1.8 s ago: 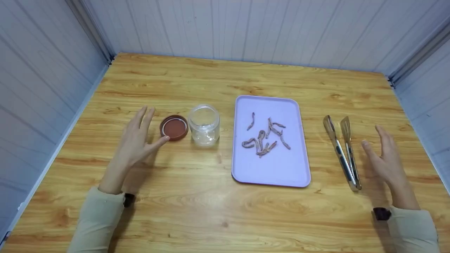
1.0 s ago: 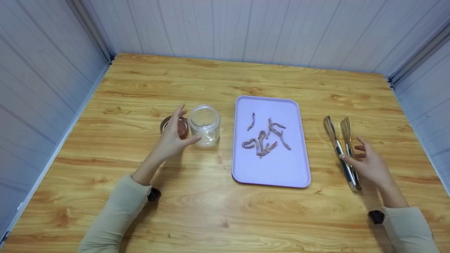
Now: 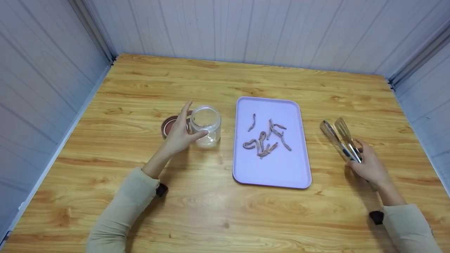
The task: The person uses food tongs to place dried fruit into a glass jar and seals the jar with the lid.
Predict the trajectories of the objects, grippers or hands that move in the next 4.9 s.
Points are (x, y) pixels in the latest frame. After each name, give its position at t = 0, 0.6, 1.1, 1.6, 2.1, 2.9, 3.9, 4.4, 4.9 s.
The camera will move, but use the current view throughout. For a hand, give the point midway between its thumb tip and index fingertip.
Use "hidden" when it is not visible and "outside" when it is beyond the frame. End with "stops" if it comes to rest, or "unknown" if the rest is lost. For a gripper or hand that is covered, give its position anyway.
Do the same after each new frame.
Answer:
metal food tongs: (347, 149) (347, 142) (344, 141) (336, 139) (317, 140) (303, 138) (303, 139) (307, 138) (312, 133)
right hand: (350, 148) (351, 146) (350, 148) (342, 145) (323, 146) (311, 144) (311, 144) (314, 143) (319, 139)

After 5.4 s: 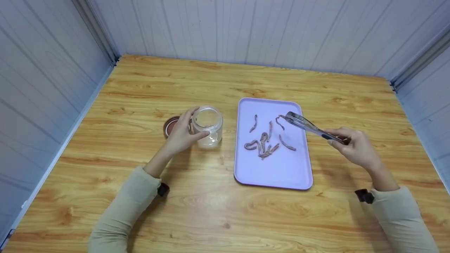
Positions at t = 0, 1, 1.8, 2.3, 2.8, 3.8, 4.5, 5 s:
metal food tongs: (317, 130) (313, 110) (279, 105) (257, 107) (245, 116) (257, 111) (295, 122) (308, 138)
hooked dried fruit strip: (277, 119) (269, 101) (235, 99) (215, 103) (205, 115) hidden hidden hidden
right hand: (323, 136) (321, 116) (289, 110) (268, 113) (254, 119) (266, 116) (302, 128) (316, 145)

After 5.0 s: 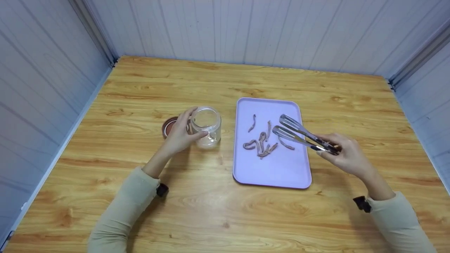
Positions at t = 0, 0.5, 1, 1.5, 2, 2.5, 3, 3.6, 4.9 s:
metal food tongs: (306, 137) (316, 150) (316, 154) (316, 154) (316, 154) (317, 155) (318, 152) (320, 145) (308, 125)
thin curved dried fruit strip: (284, 145) (284, 145) (284, 145) (284, 145) (285, 145) (285, 144) (285, 142) (285, 134) (269, 115)
right hand: (314, 144) (323, 156) (324, 159) (326, 159) (324, 160) (325, 160) (326, 159) (328, 152) (316, 131)

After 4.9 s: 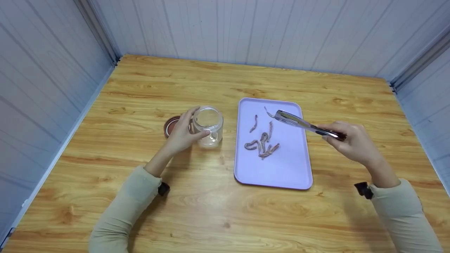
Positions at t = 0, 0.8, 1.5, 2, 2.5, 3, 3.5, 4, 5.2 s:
metal food tongs: (310, 126) (288, 119) (263, 118) (252, 119) (248, 119) (259, 115) (278, 116) (290, 125) (290, 133)
thin curved dried fruit strip: (272, 116) (250, 112) (226, 113) (216, 117) (216, 122) hidden hidden hidden hidden
right hand: (318, 132) (297, 124) (272, 122) (262, 121) (258, 121) (267, 119) (286, 120) (298, 129) (297, 138)

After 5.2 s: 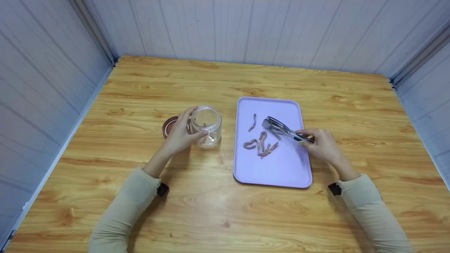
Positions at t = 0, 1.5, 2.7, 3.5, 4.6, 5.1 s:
metal food tongs: (289, 131) (293, 130) (294, 114) (266, 115) (236, 113) (239, 111)
straight dried fruit strip: (272, 131) (274, 128) (272, 111) (244, 114) (216, 115) hidden
right hand: (296, 137) (301, 136) (302, 118) (274, 119) (246, 116) (248, 114)

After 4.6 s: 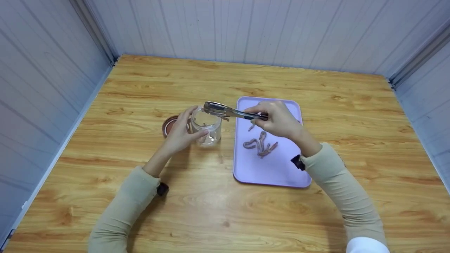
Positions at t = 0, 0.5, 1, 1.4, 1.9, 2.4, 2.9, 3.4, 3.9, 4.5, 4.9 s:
metal food tongs: (236, 112) (239, 111) (260, 107) (275, 115) (287, 131) (295, 136) (291, 139) (290, 139) (290, 139) (293, 134) (295, 130)
thick bent dried fruit strip: (262, 140) (262, 140) (262, 140) (262, 140) (262, 140) (262, 140) (262, 140) (262, 140) (265, 140) (266, 137) (268, 132)
right hand: (246, 115) (248, 114) (268, 111) (282, 119) (294, 134) (303, 140) (300, 142) (297, 144) (298, 143) (300, 140) (300, 135)

